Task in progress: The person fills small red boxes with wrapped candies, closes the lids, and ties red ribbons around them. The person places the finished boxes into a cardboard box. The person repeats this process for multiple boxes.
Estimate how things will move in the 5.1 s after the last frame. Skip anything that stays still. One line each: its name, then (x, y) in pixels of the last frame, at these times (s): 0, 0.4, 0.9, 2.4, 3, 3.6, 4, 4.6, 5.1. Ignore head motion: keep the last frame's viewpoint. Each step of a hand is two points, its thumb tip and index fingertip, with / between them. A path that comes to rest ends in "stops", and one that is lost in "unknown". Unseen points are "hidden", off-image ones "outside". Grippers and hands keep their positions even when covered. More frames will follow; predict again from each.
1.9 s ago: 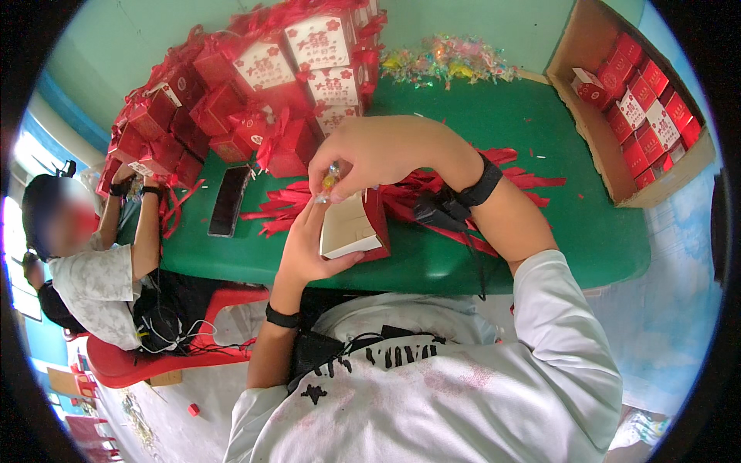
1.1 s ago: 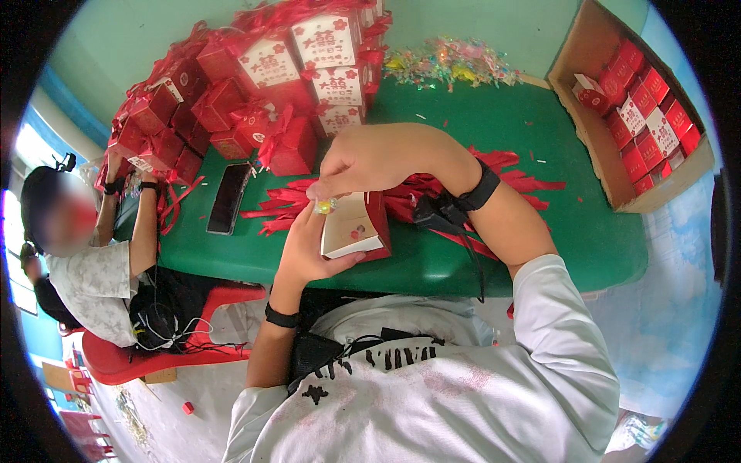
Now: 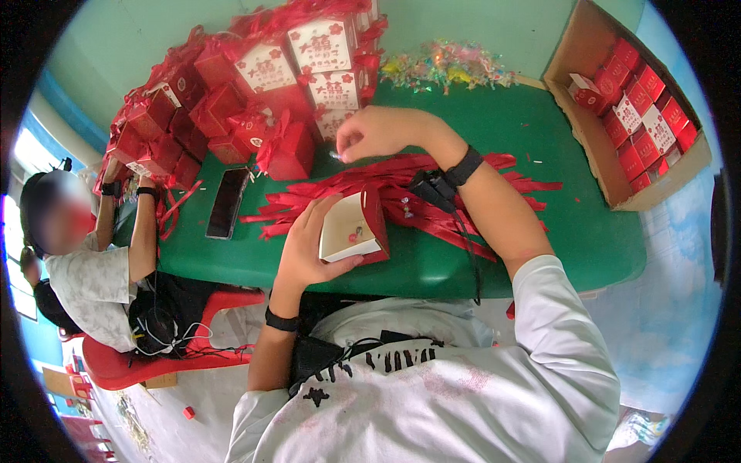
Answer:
yellow wrapped candy: (339, 155) (342, 193) (346, 244) (349, 246) (349, 245) (351, 243) hidden hidden hidden
small clear-wrapped candy: (406, 208) (406, 208) (402, 214) (368, 228) stops
right hand: (344, 164)/(343, 154) (361, 183)/(362, 179) (412, 215)/(405, 204) (383, 205)/(381, 202) (389, 210)/(378, 213) (388, 219)/(380, 214) (389, 225)/(380, 226) (383, 237)/(391, 235) (450, 47)/(443, 52)

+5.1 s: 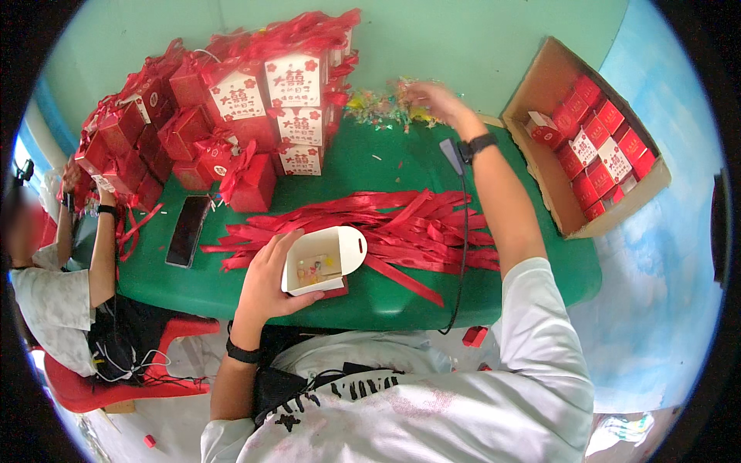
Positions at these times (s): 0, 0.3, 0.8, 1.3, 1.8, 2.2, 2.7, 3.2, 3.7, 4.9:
pink and white candy packet: hidden hidden hidden (434, 94) (433, 93) (450, 89) (369, 112) (317, 267) stops
right hand: (417, 86)/(409, 91) (440, 91)/(442, 90) (431, 98)/(436, 92) (430, 96)/(439, 96) (423, 97)/(430, 92) (444, 85)/(450, 86) (385, 124)/(368, 111) (345, 174)/(333, 166) (419, 120)/(417, 115) (452, 103)/(442, 97)

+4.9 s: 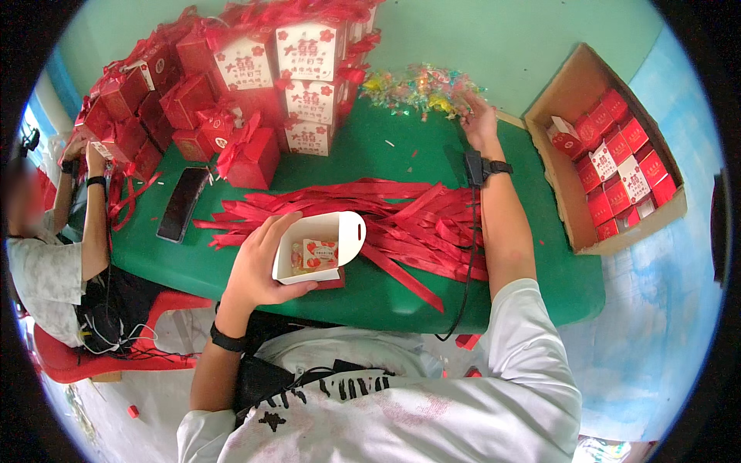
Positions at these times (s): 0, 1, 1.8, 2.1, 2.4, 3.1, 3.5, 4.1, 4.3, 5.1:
small bunch of wrapped candies: hidden (430, 116) (425, 119) (425, 120) (423, 123) (424, 124) (420, 118) (322, 197) (317, 198) (305, 190)
right hand: (473, 96)/(463, 89) (417, 126)/(424, 114) (418, 119)/(422, 122) (416, 123)/(422, 117) (416, 126)/(417, 118) (410, 131)/(416, 125) (412, 120)/(417, 117) (337, 202)/(327, 181) (336, 203)/(329, 189) (315, 206)/(303, 195)

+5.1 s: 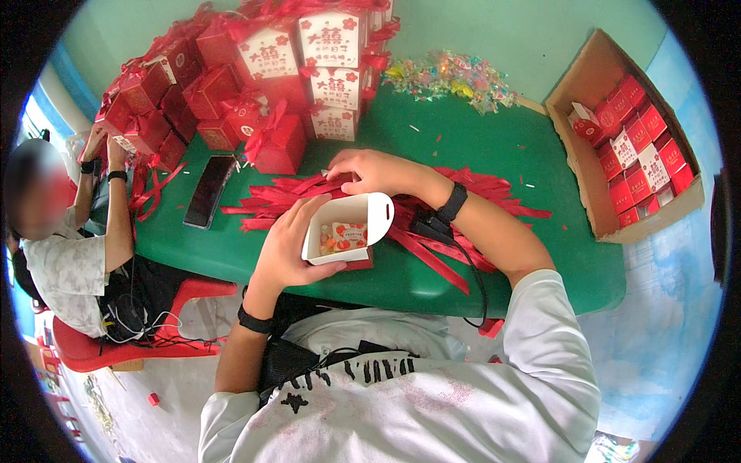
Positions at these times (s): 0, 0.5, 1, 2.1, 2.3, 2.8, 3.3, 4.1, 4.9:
small bunch of wrapped candies: (332, 175) (335, 178) (333, 179) (329, 244) (329, 245) hidden hidden hidden hidden
left hand: (343, 263)/(327, 197) (343, 264)/(328, 196) (344, 264)/(328, 197) (346, 276)/(324, 194) (342, 263)/(325, 193) (326, 254)/(306, 196) (313, 244)/(313, 208) (307, 245)/(314, 235) (322, 257)/(330, 234)
right hand: (342, 190)/(330, 179) (341, 178)/(333, 169) (341, 186)/(332, 175) (334, 197)/(330, 197) (342, 182)/(347, 174) (344, 203)/(343, 200) (393, 213)/(362, 200) (349, 228)/(347, 202) (371, 217)/(376, 202)

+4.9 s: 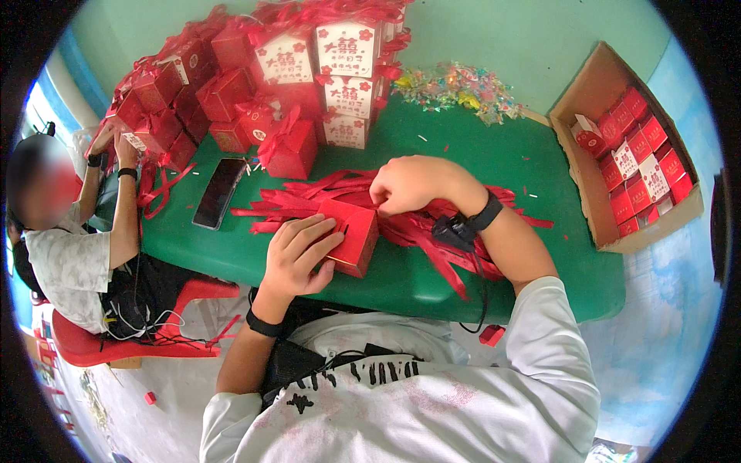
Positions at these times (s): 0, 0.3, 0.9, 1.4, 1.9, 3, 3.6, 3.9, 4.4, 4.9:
red satin ribbon: (380, 212) (400, 107) (443, 58) (468, 44) (454, 94) (482, 90) (477, 128) (434, 160) (367, 204) (358, 212)
right hand: (379, 219)/(383, 205) (405, 111)/(400, 119) (448, 62)/(430, 33) (466, 44)/(460, 47) (431, 62)/(423, 73) (487, 36)/(471, 42) (443, 54)/(451, 80) (389, 113)/(393, 138) (362, 199)/(376, 201) (353, 201)/(379, 206)

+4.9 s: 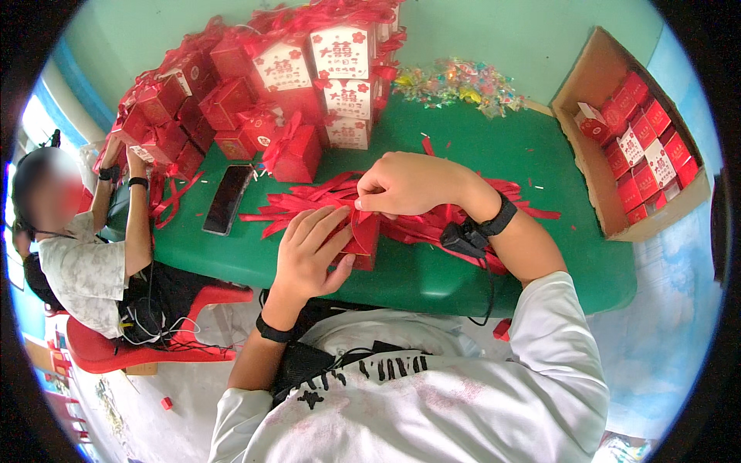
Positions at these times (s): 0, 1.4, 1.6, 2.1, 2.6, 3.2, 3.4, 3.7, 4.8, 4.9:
red satin ribbon: (364, 215) (365, 216) (364, 217) (350, 213) (333, 228) (342, 220) (338, 219) (339, 221) (338, 215) (338, 215)
left hand: (349, 255)/(349, 228) (350, 257)/(353, 228) (346, 258)/(349, 229) (341, 261)/(338, 230) (331, 260)/(304, 227) (341, 265)/(349, 232) (338, 261)/(345, 230) (338, 261)/(348, 232) (329, 251)/(327, 229) (327, 251)/(323, 224)
right hand: (358, 205)/(384, 209) (359, 213)/(383, 217) (361, 216)/(376, 216) (367, 216)/(370, 204) (380, 240)/(370, 219) (348, 230)/(356, 214) (340, 215)/(348, 217) (336, 212)/(364, 226) (341, 219)/(352, 218) (339, 216)/(351, 215)

